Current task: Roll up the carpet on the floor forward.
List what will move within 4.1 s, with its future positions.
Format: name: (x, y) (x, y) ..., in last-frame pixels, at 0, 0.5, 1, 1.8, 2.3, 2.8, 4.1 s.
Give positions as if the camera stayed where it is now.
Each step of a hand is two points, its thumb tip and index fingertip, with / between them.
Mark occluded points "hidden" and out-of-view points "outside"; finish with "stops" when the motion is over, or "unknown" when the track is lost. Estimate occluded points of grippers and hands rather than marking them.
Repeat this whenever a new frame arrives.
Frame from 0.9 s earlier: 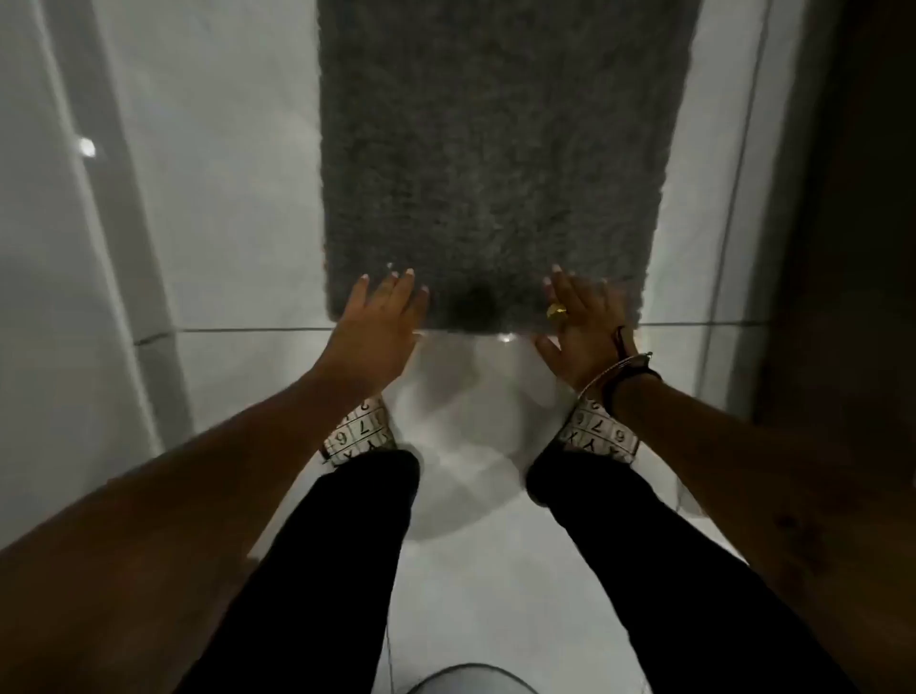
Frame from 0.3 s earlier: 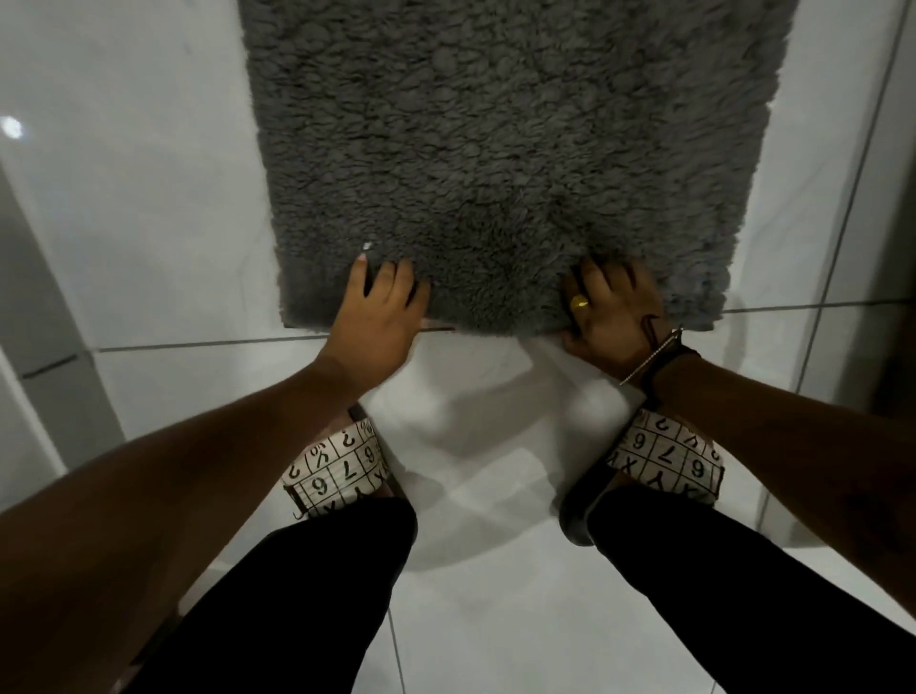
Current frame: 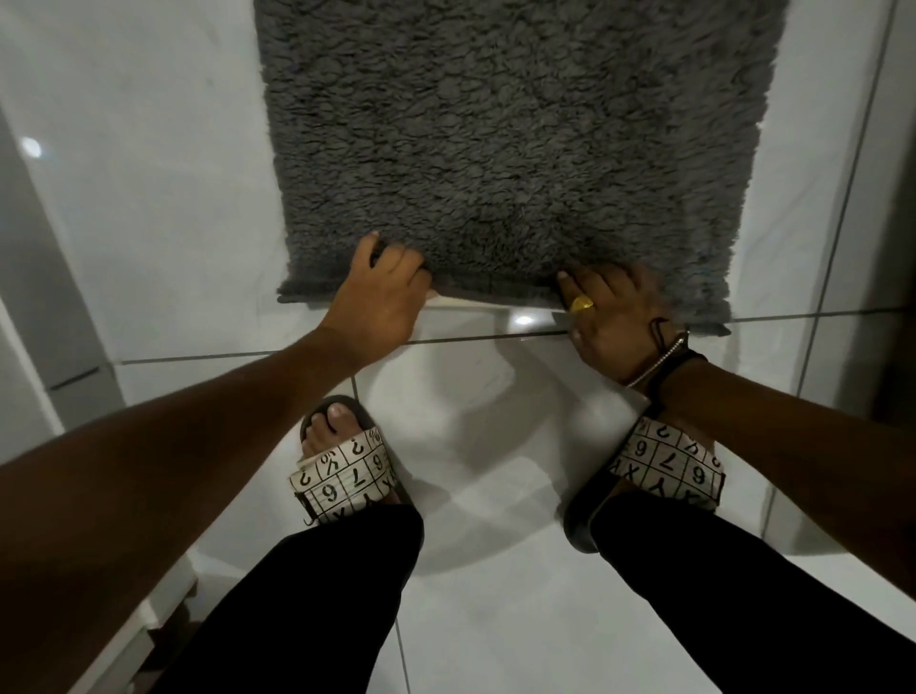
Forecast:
gray shaggy carpet with cream backing: (512, 150) (521, 111) (518, 91) (520, 10) outside outside outside
left hand: (418, 280)/(406, 277) (419, 169)/(398, 173) (467, 266)/(436, 215) (498, 118)/(464, 59) outside outside outside
right hand: (580, 295)/(572, 262) (516, 277)/(532, 207) (534, 275)/(537, 215) (532, 39)/outside (552, 41)/outside (538, 50)/outside outside

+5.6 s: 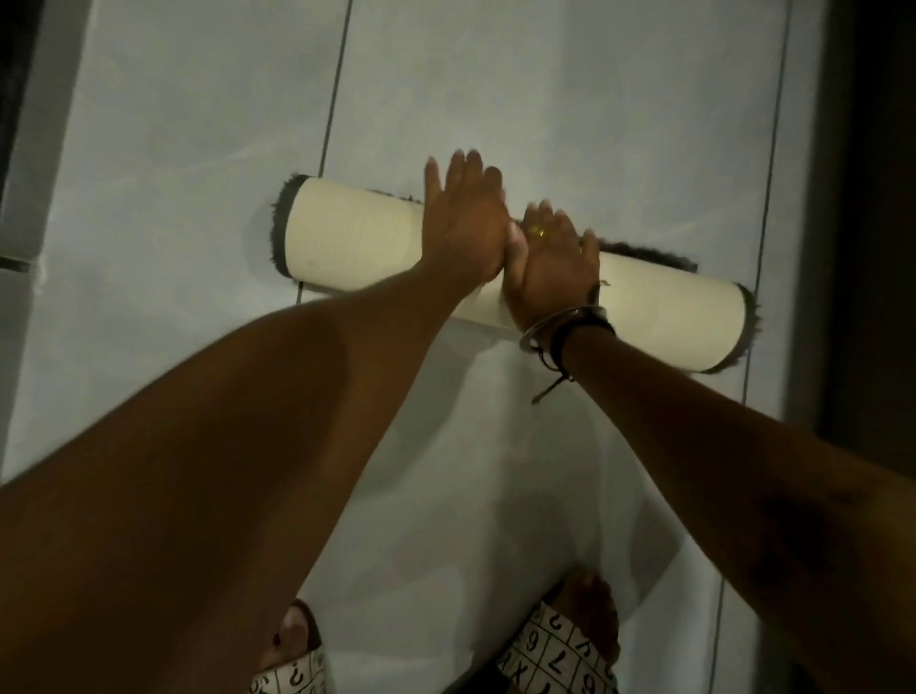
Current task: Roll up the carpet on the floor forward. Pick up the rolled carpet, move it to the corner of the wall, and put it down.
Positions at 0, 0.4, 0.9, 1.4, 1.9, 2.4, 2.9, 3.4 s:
gray shaggy carpet with cream backing: (508, 275) (486, 238) (457, 256) hidden hidden hidden outside outside
left hand: (495, 217)/(476, 179) (440, 249)/(442, 279) (454, 191)/(446, 208) unknown
right hand: (516, 236)/(531, 209) (479, 196)/(519, 174) (446, 239)/(459, 225) unknown

